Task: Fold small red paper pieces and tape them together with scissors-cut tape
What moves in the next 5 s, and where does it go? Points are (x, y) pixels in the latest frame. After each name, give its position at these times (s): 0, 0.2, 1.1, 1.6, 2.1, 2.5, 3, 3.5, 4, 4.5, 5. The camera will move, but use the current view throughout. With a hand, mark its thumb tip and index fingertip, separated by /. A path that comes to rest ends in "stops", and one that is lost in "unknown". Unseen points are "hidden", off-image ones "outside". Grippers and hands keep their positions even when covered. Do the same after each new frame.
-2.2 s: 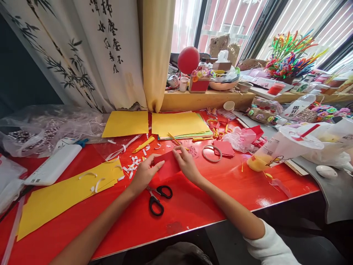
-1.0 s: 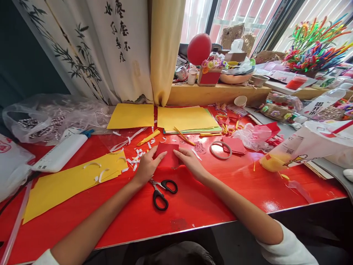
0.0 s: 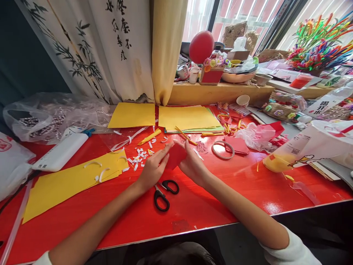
small red paper piece: (175, 155) (169, 150) (174, 155) (173, 158) stops
left hand: (169, 155)/(172, 142) (164, 151)/(165, 137) (170, 155)/(176, 144) (171, 154)/(170, 146) (171, 154)/(170, 148) (171, 155)/(170, 149) (171, 153)/(171, 150) (171, 153)/(169, 153) (171, 153)/(169, 155) (168, 152)/(167, 153) (168, 151)/(167, 153)
right hand: (183, 141)/(173, 141) (175, 149)/(170, 144) (173, 152)/(169, 155) (172, 153)/(166, 153) (172, 153)/(165, 151) (172, 153)/(165, 153) (173, 152)/(166, 155) (171, 154)/(166, 157) (171, 153)/(165, 157) (173, 153)/(168, 152) (174, 153)/(171, 158)

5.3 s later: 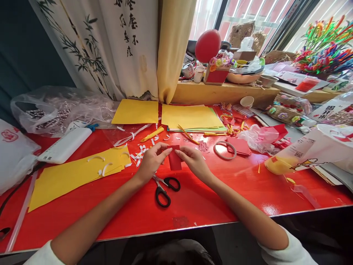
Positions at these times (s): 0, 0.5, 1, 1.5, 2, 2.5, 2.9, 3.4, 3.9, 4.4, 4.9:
small red paper piece: (174, 158) (174, 159) (174, 159) (176, 158) (180, 166) (176, 168) (178, 168) (181, 174) (180, 171) (177, 168) (189, 151)
left hand: (172, 149)/(170, 150) (174, 150)/(170, 151) (173, 149)/(170, 151) (173, 150)/(169, 155) (177, 158)/(175, 163) (181, 158)/(173, 163) (179, 160)/(173, 164) (182, 163)/(176, 167) (180, 162)/(176, 166) (181, 160)/(175, 164) (182, 164)/(175, 168)
right hand: (176, 150)/(173, 156) (176, 151)/(173, 155) (175, 152)/(176, 157) (178, 150)/(178, 156) (176, 153)/(178, 156) (176, 153)/(178, 156) (175, 154)/(177, 157) (192, 136)/(194, 143) (177, 154)/(182, 159) (177, 152)/(182, 157) (194, 139)/(196, 144)

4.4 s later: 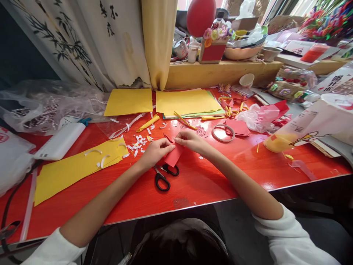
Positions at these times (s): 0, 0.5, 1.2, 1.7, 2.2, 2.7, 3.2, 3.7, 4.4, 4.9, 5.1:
small red paper piece: (174, 154) (186, 137) (178, 155) (187, 137) (179, 156) (182, 148) (184, 144) (177, 155) (188, 136) (178, 149) (179, 146)
right hand: (173, 139)/(179, 144) (190, 124)/(192, 129) (172, 139)/(178, 146) (189, 121)/(193, 129) (171, 141)/(176, 147) (179, 135)/(182, 139) (181, 133)/(185, 137) (170, 141)/(177, 146) (189, 121)/(191, 128) (173, 138)/(178, 143) (178, 131)/(184, 137)

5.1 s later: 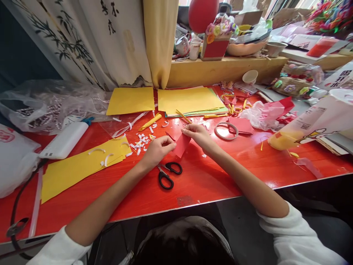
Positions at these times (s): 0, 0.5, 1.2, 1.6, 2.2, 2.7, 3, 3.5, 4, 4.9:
small red paper piece: (181, 144) (182, 141) (179, 143) (178, 145) (177, 141) (177, 142) (178, 144) (179, 146) (178, 149) (176, 148)
left hand: (177, 144)/(173, 149) (174, 138)/(171, 133) (180, 145)/(178, 137) (180, 145)/(178, 136) (171, 137)/(173, 132) (169, 135)/(173, 127) (170, 137)/(176, 132) (175, 139)/(174, 137) (175, 140)/(175, 138) (175, 137)/(175, 138)
right hand: (181, 129)/(187, 136) (182, 126)/(187, 133) (178, 135)/(178, 130) (175, 138)/(174, 130) (180, 130)/(177, 129) (181, 130)/(178, 133) (181, 130)/(178, 135) (179, 133)/(177, 137) (176, 133)/(178, 140) (176, 136)/(178, 141)

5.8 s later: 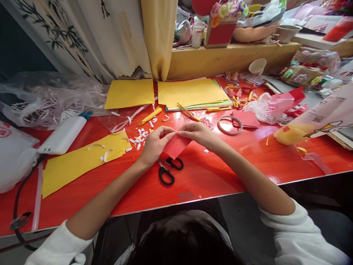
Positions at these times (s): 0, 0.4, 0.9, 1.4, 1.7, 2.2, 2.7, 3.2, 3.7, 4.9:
small red paper piece: (176, 145) (177, 147) (176, 147) (176, 148) (177, 148) (174, 147) (174, 144) (175, 147) (175, 147) (173, 137)
left hand: (176, 133)/(175, 133) (178, 135)/(178, 134) (176, 135)/(176, 135) (176, 137)/(174, 140) (178, 138)/(176, 140) (175, 136)/(174, 139) (174, 133)/(173, 138) (175, 135)/(175, 138) (174, 136)/(176, 138) (170, 130)/(169, 132)
right hand: (176, 132)/(179, 138) (177, 134)/(178, 139) (178, 133)/(179, 139) (177, 134)/(178, 138) (177, 134)/(178, 138) (175, 132)/(179, 139) (178, 126)/(177, 135) (175, 133)/(176, 137) (176, 134)/(176, 138) (183, 117)/(173, 127)

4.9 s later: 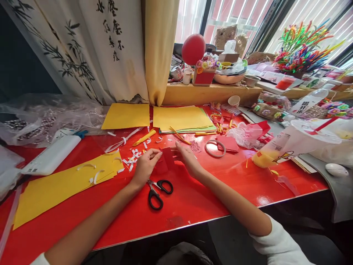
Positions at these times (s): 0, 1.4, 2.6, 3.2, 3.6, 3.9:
small red paper piece: (165, 160) (167, 163) (167, 170) (168, 172) stops
left hand: (163, 153)/(162, 154) (163, 154)/(165, 154) (165, 154)/(167, 159) (168, 157)/(167, 162) stops
right hand: (174, 143)/(165, 150) (167, 154)/(162, 150) (163, 162)/(169, 169) (163, 165)/(170, 170) (163, 166)/(167, 171) (165, 165)/(165, 170)

